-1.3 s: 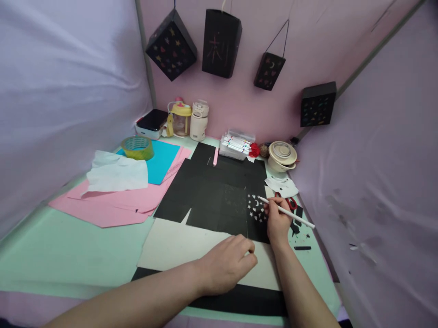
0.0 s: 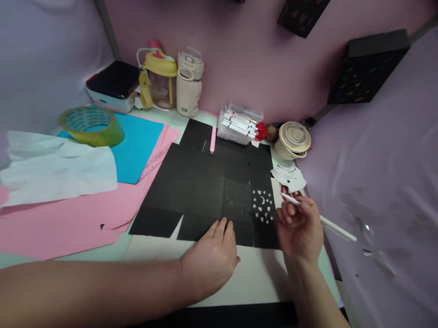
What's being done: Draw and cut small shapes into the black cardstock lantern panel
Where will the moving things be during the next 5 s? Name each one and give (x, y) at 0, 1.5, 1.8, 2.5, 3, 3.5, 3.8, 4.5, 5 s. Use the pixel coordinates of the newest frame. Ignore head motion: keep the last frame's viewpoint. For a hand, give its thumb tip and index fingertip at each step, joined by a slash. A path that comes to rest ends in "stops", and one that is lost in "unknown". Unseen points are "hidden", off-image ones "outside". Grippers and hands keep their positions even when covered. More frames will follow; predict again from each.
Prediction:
white pen: (319, 218) (269, 227) (270, 230) (266, 223) stops
left hand: (239, 257)/(234, 233) (236, 255)/(235, 232) (238, 258)/(235, 233) (244, 275)/(239, 228) stops
right hand: (296, 201)/(296, 203) (244, 213)/(249, 220) (246, 213)/(245, 212) (243, 208)/(247, 215) (243, 209)/(246, 218) (240, 210)/(243, 218) (243, 208)/(246, 217) (244, 209)/(248, 219) (240, 211)/(245, 221)

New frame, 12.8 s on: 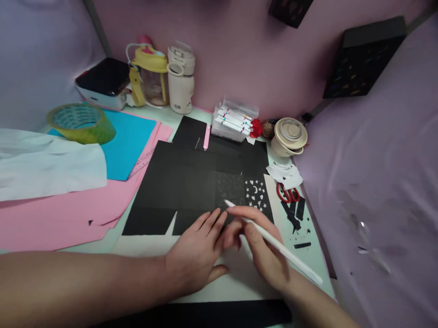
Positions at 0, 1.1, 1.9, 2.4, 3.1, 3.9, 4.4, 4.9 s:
white pen: (272, 241) (269, 212) (261, 215) (260, 215) (260, 216) stops
right hand: (243, 222)/(226, 215) (242, 205)/(241, 209) (237, 204)/(243, 213) (236, 204)/(242, 213) (237, 207)/(244, 216) (236, 204)/(242, 213) (240, 206)/(248, 214) (238, 207)/(246, 216)

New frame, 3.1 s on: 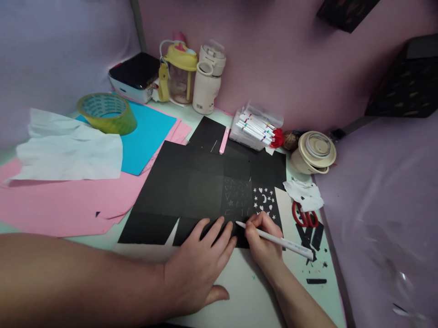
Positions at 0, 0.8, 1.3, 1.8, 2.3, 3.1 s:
white pen: (274, 239) (274, 238) (278, 240) (275, 242) (277, 244) (300, 249)
right hand: (248, 222)/(255, 234) (248, 219)/(253, 231) (251, 221)/(260, 234) (249, 223)/(257, 236) (250, 223)/(258, 236) (272, 217)/(277, 227)

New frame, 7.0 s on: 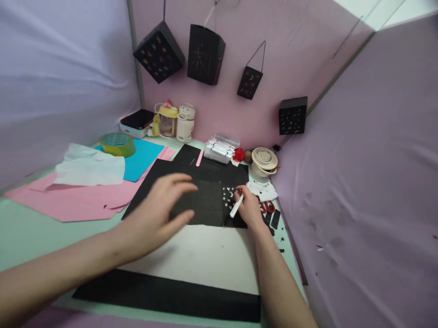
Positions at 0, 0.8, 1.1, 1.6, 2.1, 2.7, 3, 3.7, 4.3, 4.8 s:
white pen: (237, 206) (258, 213) (260, 209) stops
pink craft knife: (200, 158) (200, 158) (199, 151) (219, 185) (239, 188) (221, 184) (222, 189) (223, 189) (219, 203) (217, 203)
black cardstock lantern panel with star cutouts: (194, 196) (194, 196) (194, 196) (194, 196) (186, 203) (183, 209) (182, 206) (182, 206) (179, 212) (180, 212)
left hand: (189, 213)/(193, 191) (197, 172)/(193, 168) (203, 159)/(200, 155) (199, 188)/(194, 193) (197, 254)/(205, 216) (196, 232)/(202, 206) (195, 231)/(201, 205) (194, 231)/(201, 206) (190, 241)/(199, 214) (191, 239)/(199, 215)
right hand: (237, 194)/(236, 191) (261, 197)/(258, 188) (251, 196)/(249, 190) (210, 203)/(211, 192) (233, 181)/(230, 182) (206, 182)/(209, 183) (207, 186)/(209, 188) (209, 187)/(209, 188) (204, 199)/(204, 197) (204, 200)/(203, 198)

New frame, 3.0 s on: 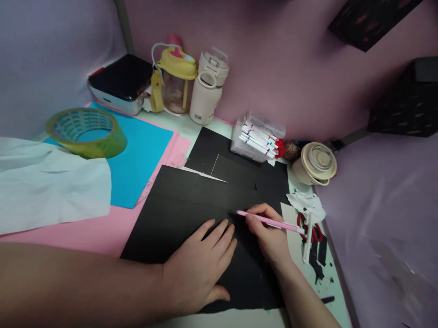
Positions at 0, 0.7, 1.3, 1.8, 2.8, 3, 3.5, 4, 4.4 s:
pink craft knife: (271, 222) (276, 228) (274, 258) (270, 255) (271, 249) (272, 248) (274, 249) (272, 250) (270, 250)
black cardstock lantern panel with star cutouts: (207, 237) (207, 239) (205, 252) stops
left hand: (235, 299)/(236, 243) (233, 300)/(236, 244) (232, 326)/(236, 260) (233, 322)/(235, 260) (234, 316)/(236, 258) unknown
right hand: (246, 214)/(248, 216) (251, 219)/(251, 220) (246, 242)/(249, 244) (244, 240)/(245, 242) (245, 235)/(246, 239) (246, 235)/(246, 238) (247, 234)/(248, 239) (247, 236)/(247, 239) (245, 237)/(245, 238)

